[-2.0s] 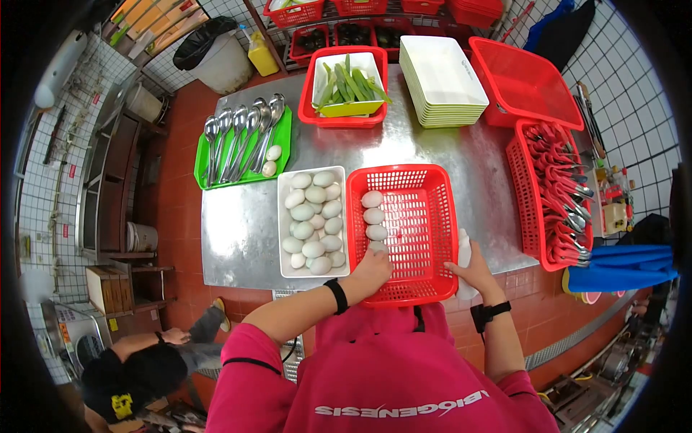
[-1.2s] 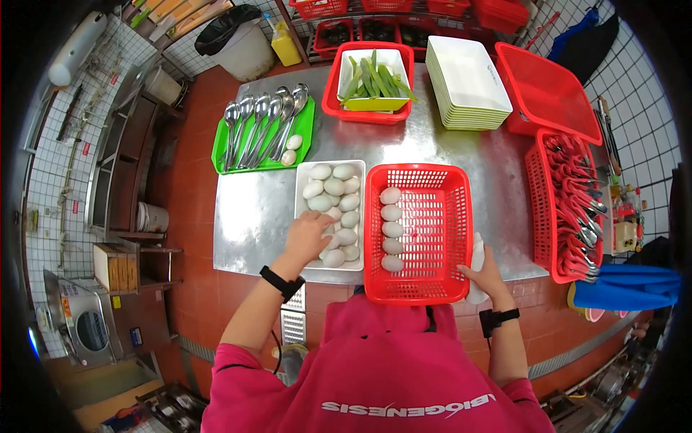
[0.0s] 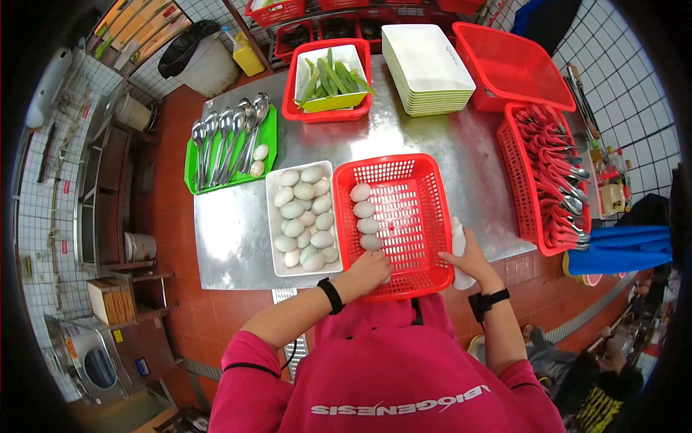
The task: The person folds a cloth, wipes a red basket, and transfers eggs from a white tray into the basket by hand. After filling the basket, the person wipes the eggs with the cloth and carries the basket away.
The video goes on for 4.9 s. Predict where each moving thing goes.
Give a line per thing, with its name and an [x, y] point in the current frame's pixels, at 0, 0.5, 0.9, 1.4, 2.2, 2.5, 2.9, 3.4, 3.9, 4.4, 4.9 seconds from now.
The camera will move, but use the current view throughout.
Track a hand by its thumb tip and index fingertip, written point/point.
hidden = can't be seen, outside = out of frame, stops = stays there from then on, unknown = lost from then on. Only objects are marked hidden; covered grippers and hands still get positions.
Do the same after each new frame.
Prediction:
pale duck egg: hidden hidden hidden [292, 228] [383, 205] [392, 182] [388, 186] [383, 191] stops
pale duck egg: hidden hidden hidden hidden hidden hidden hidden [286, 240] [287, 243] [395, 225] [396, 219]
left hand: [384, 275]/[384, 271] [385, 271]/[384, 270] [388, 270]/[389, 264] [297, 237]/[289, 221] [383, 216]/[379, 195] [389, 201]/[390, 187] [384, 190]/[385, 180] [286, 240]/[289, 226] [285, 252]/[288, 235] [387, 232]/[393, 214] [390, 216]/[394, 204]

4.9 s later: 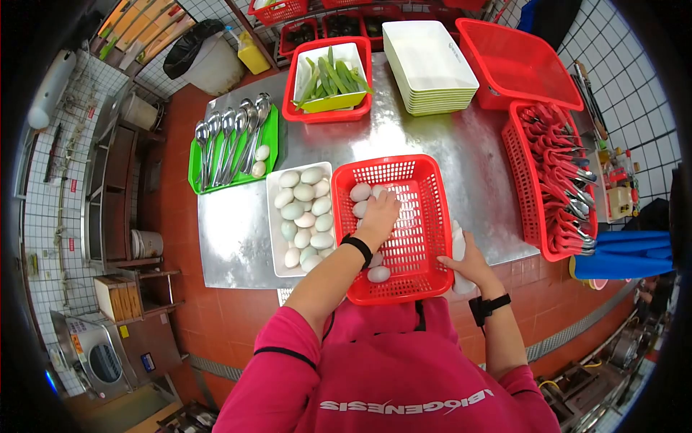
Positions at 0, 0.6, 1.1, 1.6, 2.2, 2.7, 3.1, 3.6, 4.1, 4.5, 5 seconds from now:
white cloth: [460, 251] [459, 250] [459, 251] [460, 253] [463, 246] [466, 204] stops
pale duck egg: hidden hidden hidden hidden hidden hidden hidden hidden hidden [292, 211] [284, 195]
left hand: [390, 218]/[394, 206] [372, 209]/[372, 197] [302, 235]/[300, 227] [329, 260]/[328, 253] [340, 258]/[334, 257] [343, 258]/[336, 258] [344, 257]/[336, 258] [349, 243]/[340, 242] [338, 239]/[332, 239] [293, 221]/[290, 208] [293, 223]/[292, 204]
right hand: [440, 259]/[458, 232] [438, 258]/[457, 231] [438, 260]/[464, 230] [439, 259]/[460, 230] [448, 246]/[467, 225] [441, 244]/[446, 222] [441, 244]/[444, 223] [447, 233]/[455, 211] stops

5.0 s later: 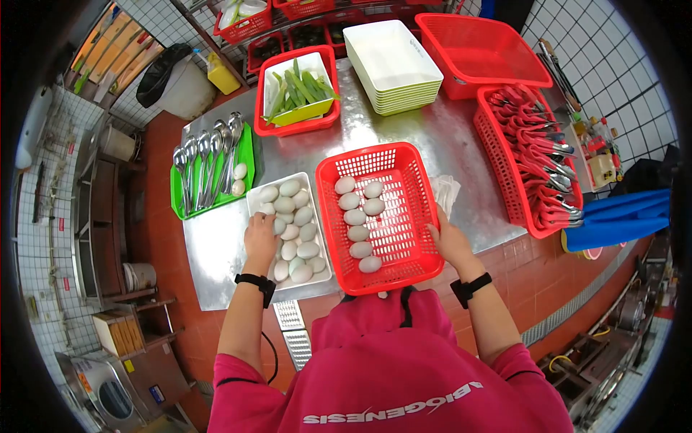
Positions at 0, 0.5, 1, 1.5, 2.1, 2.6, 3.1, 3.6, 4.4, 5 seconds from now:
pale duck egg: [266, 210] [347, 218] hidden hidden [377, 211] stops
pale duck egg: hidden hidden hidden hidden [285, 204] [286, 198] hidden hidden [381, 228] [381, 228]
pale duck egg: hidden hidden hidden hidden hidden hidden [291, 187] [291, 187] [292, 186] [389, 237]
left hand: [277, 237]/[274, 217] [349, 230]/[341, 206] [389, 223]/[389, 216] [380, 211]/[380, 200] [283, 212]/[283, 194] [292, 208]/[285, 191] [392, 237]/[393, 230] [387, 226]/[386, 215] [291, 197]/[288, 180] [381, 245]/[385, 227]

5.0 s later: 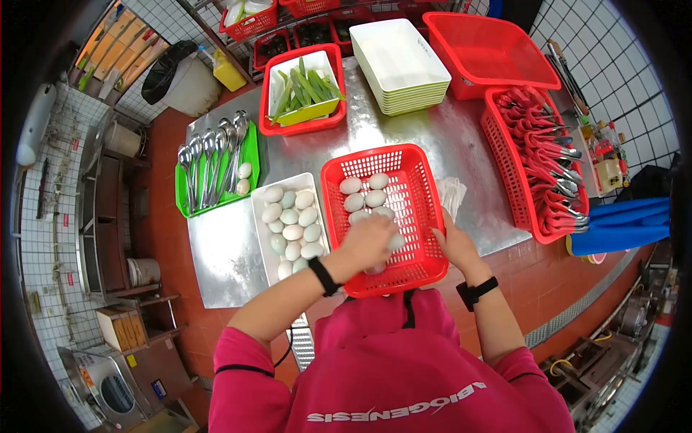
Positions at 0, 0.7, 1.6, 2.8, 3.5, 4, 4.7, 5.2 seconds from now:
pale duck egg: [271, 212] [271, 212] [273, 212] [403, 261] [398, 261] stops
pale duck egg: [274, 194] [274, 194] [274, 194] [274, 194] [274, 194] [275, 193] [303, 178] [406, 186]
left hand: [385, 248]/[389, 230] [393, 243]/[395, 230] [277, 220]/[269, 208] [400, 261]/[401, 252] [292, 191]/[288, 180] [273, 203]/[271, 184] [307, 191]/[299, 173] [404, 195]/[405, 179]

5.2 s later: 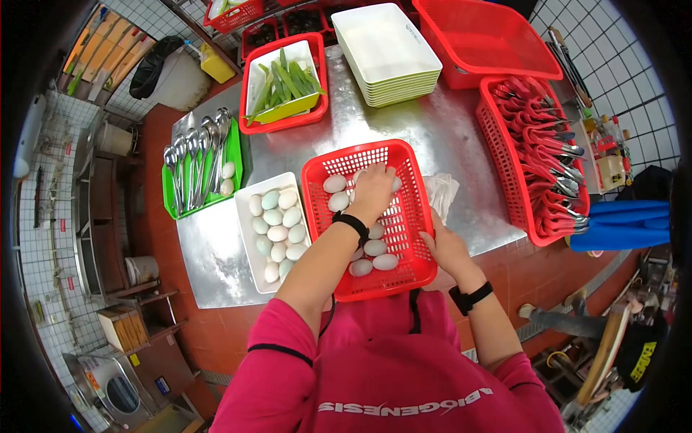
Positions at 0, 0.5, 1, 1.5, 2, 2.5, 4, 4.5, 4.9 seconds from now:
pale duck egg: [289, 278] [289, 278] [289, 278] [288, 277] [311, 232] [399, 200] [384, 195] stops
pinkish duck egg: [271, 272] [271, 272] [271, 272] [271, 272] [271, 272] [271, 272] [272, 268] [272, 258] [396, 230]
left hand: [391, 194]/[391, 177] [384, 187]/[383, 171] [268, 224]/[264, 222] [293, 286]/[286, 271] [315, 246]/[308, 221] [396, 210]/[395, 193] [278, 279]/[265, 265] [274, 270]/[258, 253] [390, 239]/[390, 218]

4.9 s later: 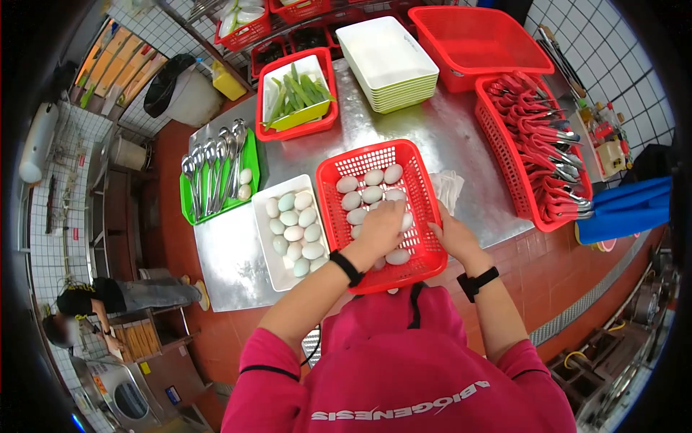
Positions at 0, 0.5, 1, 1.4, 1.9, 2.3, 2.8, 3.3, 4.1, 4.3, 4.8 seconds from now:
pale duck egg: [313, 250] [313, 250] [313, 250] [313, 250] [312, 250] [310, 250] [335, 238] [418, 241] [414, 229] [407, 233] [407, 233]
left hand: [400, 230]/[399, 209] [409, 211]/[408, 204] [387, 203]/[387, 188] [295, 241]/[293, 236] [311, 259]/[304, 244] [311, 260]/[303, 242] [337, 252]/[324, 226] [413, 252]/[416, 228] [409, 230]/[411, 218] [386, 224]/[386, 207] [321, 272]/[320, 257]

